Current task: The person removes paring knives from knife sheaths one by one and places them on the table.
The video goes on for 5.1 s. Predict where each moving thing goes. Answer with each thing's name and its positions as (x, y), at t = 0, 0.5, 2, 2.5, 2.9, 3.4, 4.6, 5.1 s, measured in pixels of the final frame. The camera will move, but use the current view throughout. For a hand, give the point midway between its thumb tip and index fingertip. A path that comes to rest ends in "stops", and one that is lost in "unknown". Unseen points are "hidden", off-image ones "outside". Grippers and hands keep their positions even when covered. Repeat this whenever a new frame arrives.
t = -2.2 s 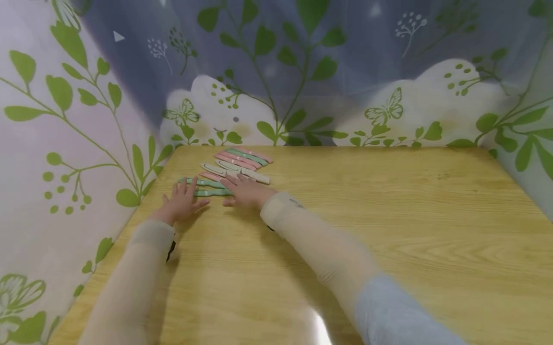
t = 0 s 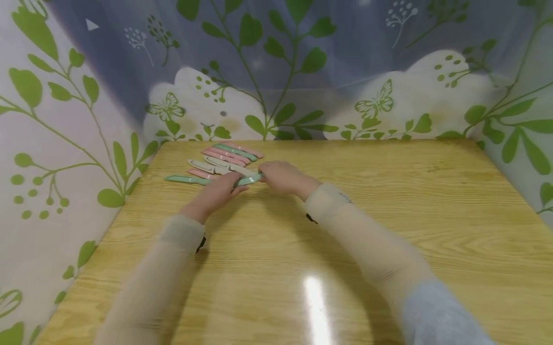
green-handled paring knife: (256, 178) (303, 182) (322, 184) stops
green knife sheath: (244, 181) (292, 183) (309, 184) stops
left hand: (248, 187) (295, 186) (311, 187) stops
right hand: (261, 179) (303, 185) (321, 185) (321, 187) (323, 186) stops

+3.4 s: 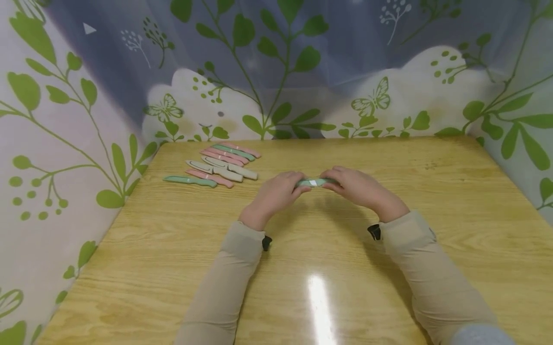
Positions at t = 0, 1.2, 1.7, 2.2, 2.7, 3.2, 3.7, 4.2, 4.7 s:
green-handled paring knife: (319, 182) (321, 182) (321, 182) (321, 183) (322, 183) (325, 182) (328, 181) (340, 171) (325, 160)
green knife sheath: (304, 183) (303, 184) (303, 184) (302, 184) (301, 184) (299, 184) (298, 182) (283, 172) (284, 159)
left hand: (308, 186) (307, 187) (307, 188) (306, 187) (306, 187) (303, 187) (301, 186) (287, 174) (284, 163)
right hand: (320, 185) (322, 185) (323, 186) (322, 184) (324, 184) (325, 184) (329, 183) (339, 174) (326, 169)

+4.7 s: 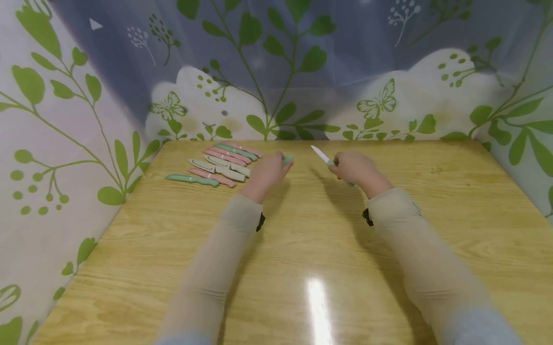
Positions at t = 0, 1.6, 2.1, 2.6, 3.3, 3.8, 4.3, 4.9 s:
green-handled paring knife: (329, 162) (301, 170) stops
right hand: (330, 170) (301, 168) stops

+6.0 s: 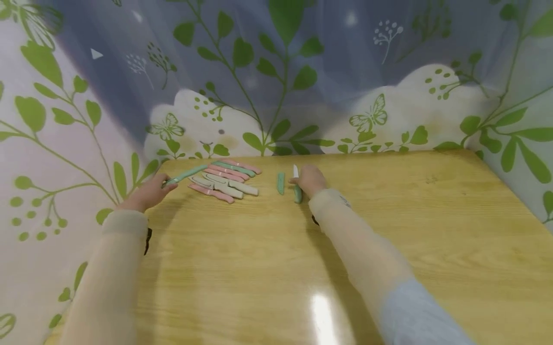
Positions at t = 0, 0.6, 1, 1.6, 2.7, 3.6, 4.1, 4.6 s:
green-handled paring knife: (186, 174) (263, 174) (310, 189) (325, 199) (332, 203) stops
green knife sheath: (171, 182) (247, 180) (296, 190) (313, 199) (318, 203) stops
left hand: (181, 185) (253, 185) (299, 195) (318, 200) (322, 206) stops
right hand: (294, 182) (311, 163) (313, 184) (323, 200) (331, 206) stops

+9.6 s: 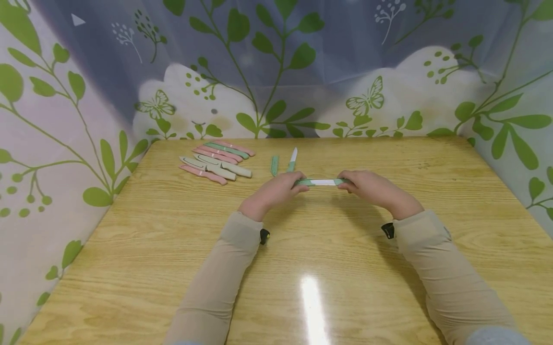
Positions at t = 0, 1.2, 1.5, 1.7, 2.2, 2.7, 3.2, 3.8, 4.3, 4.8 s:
green-handled paring knife: (337, 182) (347, 161) (336, 155) (329, 156) (325, 163) (322, 169) stops
green knife sheath: (304, 182) (303, 171) (310, 159) (309, 155) hidden hidden hidden (306, 169) stops
left hand: (307, 186) (303, 173) (307, 168) (307, 162) (307, 159) (307, 163) (307, 163) (286, 144) (222, 145) (197, 165)
right hand: (336, 186) (346, 168) (337, 163) (329, 164) (323, 166) (321, 172) stops

